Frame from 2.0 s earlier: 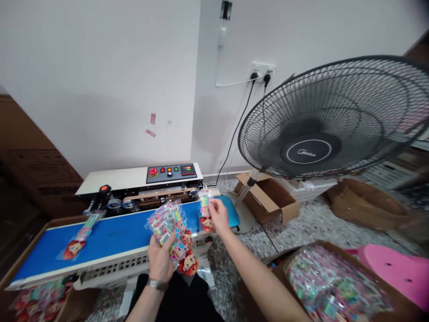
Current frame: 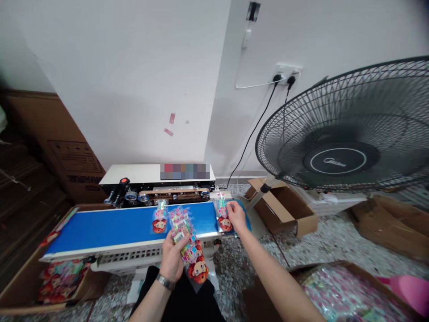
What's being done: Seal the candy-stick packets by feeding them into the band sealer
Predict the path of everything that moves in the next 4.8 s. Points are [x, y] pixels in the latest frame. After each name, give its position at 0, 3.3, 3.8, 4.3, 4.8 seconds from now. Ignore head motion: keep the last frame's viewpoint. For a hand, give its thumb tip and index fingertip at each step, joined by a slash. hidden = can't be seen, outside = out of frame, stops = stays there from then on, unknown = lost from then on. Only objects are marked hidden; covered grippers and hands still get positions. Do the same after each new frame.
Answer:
bunch of candy-stick packets: [188, 243] [200, 260] [190, 258] [180, 245] [177, 246]
candy-stick packet with cartoon face: hidden hidden hidden [207, 236] [209, 211]
left hand: [188, 235]/[182, 225] [210, 265]/[201, 246] [188, 256]/[184, 238] [181, 243]/[178, 233] [178, 242]/[173, 233]

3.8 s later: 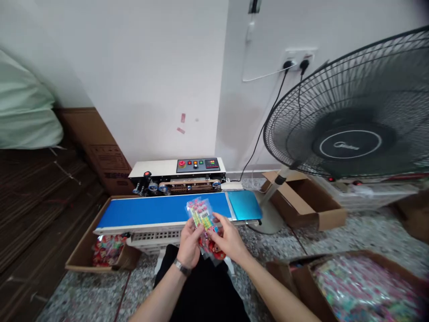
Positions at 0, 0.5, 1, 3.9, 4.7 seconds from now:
bunch of candy-stick packets: [205, 228] [196, 219] [194, 220] stops
candy-stick packet with cartoon face: hidden [218, 215] [221, 198] hidden hidden
left hand: [203, 225]/[200, 213] [197, 217]/[194, 211] [195, 216]/[190, 212] [195, 214]/[192, 210] [192, 211]/[191, 209]
right hand: [211, 230]/[212, 213] [219, 210]/[221, 205] [221, 194]/[223, 187] unknown

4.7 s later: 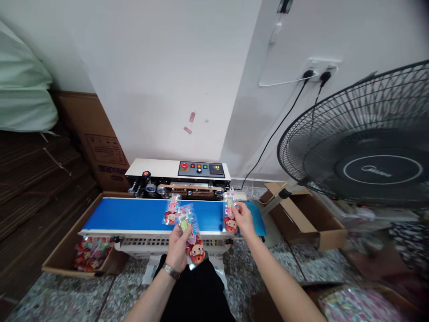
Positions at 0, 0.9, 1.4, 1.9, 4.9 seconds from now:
candy-stick packet with cartoon face: [230, 213] [176, 210] [176, 210] hidden hidden
candy-stick packet with cartoon face: hidden [228, 214] [210, 211] [168, 210] hidden
candy-stick packet with cartoon face: hidden hidden [195, 238] [231, 211] hidden
left hand: [191, 226]/[190, 223] [197, 229]/[193, 224] [191, 222]/[193, 221] [192, 227]/[194, 222] [242, 310]/[233, 293]
right hand: [230, 206]/[230, 205] [230, 206]/[229, 206] [212, 209]/[213, 201] [230, 205]/[234, 202] outside

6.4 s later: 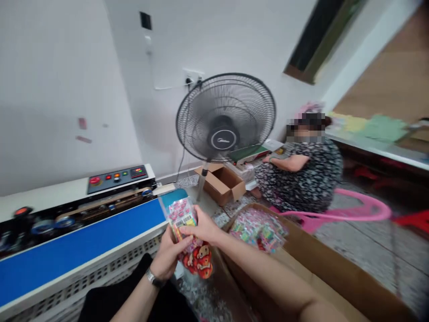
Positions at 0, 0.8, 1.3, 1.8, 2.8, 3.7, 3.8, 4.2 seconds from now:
bunch of candy-stick packets: [190, 236] [118, 252] [113, 249] [115, 245] [112, 246] [109, 254] [110, 252] [117, 249]
candy-stick packet with cartoon face: hidden [127, 238] [148, 212] [142, 210] outside hidden hidden hidden
candy-stick packet with cartoon face: hidden hidden hidden hidden hidden [157, 207] [149, 208] [102, 214]
left hand: [192, 236]/[183, 215] [113, 248]/[106, 241] [110, 242]/[103, 239] [110, 239]/[104, 236] [111, 238]/[102, 233] [104, 246]/[103, 238] [106, 245]/[104, 238] [112, 241]/[112, 235]
right hand: [182, 231]/[186, 211] [127, 235]/[134, 223] [152, 204]/[153, 204] [146, 203]/[148, 199] [119, 236]/[114, 228] [154, 201]/[157, 199] [149, 204]/[151, 198] [127, 219]/[128, 222]

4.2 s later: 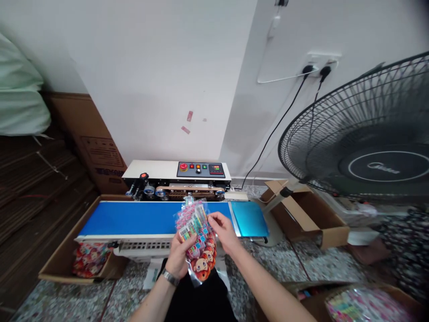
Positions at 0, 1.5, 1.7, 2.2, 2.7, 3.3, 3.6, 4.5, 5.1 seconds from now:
bunch of candy-stick packets: [196, 243] [197, 242] [199, 242] [197, 242] [205, 241] [197, 241] [201, 246] [200, 246] [196, 245]
candy-stick packet with cartoon face: [205, 230] [148, 212] [148, 212] hidden hidden hidden hidden hidden hidden
candy-stick packet with cartoon face: hidden [219, 212] [203, 204] [203, 204] [203, 204] hidden hidden hidden hidden
candy-stick packet with cartoon face: hidden hidden hidden [229, 211] [190, 206] [190, 206] [190, 206] hidden hidden
candy-stick packet with cartoon face: hidden hidden hidden hidden hidden [231, 211] [232, 216] [174, 213] [174, 213]
right hand: [209, 218]/[207, 219] [223, 203]/[222, 198] [211, 217]/[207, 217] [233, 201]/[231, 202] [215, 217]/[211, 217] [236, 203]/[233, 204] [238, 207]/[235, 207] [219, 219]/[217, 220] [211, 224]/[206, 215]

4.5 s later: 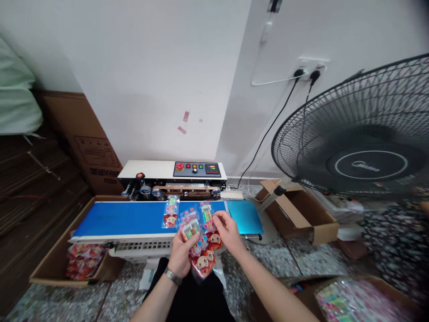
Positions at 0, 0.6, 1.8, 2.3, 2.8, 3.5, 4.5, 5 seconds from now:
candy-stick packet with cartoon face: [210, 226] [208, 232] [190, 205] [190, 205] [190, 205] hidden hidden hidden
candy-stick packet with cartoon face: hidden hidden hidden [225, 211] [186, 206] [186, 206] hidden hidden
candy-stick packet with cartoon face: hidden hidden hidden hidden [206, 234] [208, 211] [116, 212] hidden
candy-stick packet with cartoon face: hidden hidden hidden hidden hidden hidden [219, 210] [178, 211]
candy-stick packet with cartoon face: hidden hidden hidden hidden hidden hidden [193, 248] [216, 226]
left hand: [198, 234]/[194, 223] [197, 235]/[192, 223] [197, 231]/[195, 223] [191, 232]/[188, 227] [195, 230]/[193, 222] [191, 229]/[189, 223] [190, 228]/[189, 227] [193, 224]/[192, 217]
right hand: [215, 218]/[213, 219] [207, 222]/[202, 214] [205, 222]/[203, 223] [229, 202]/[227, 203] [207, 221]/[203, 220] [209, 208]/[208, 202] [222, 203]/[222, 200] [215, 220]/[215, 213]

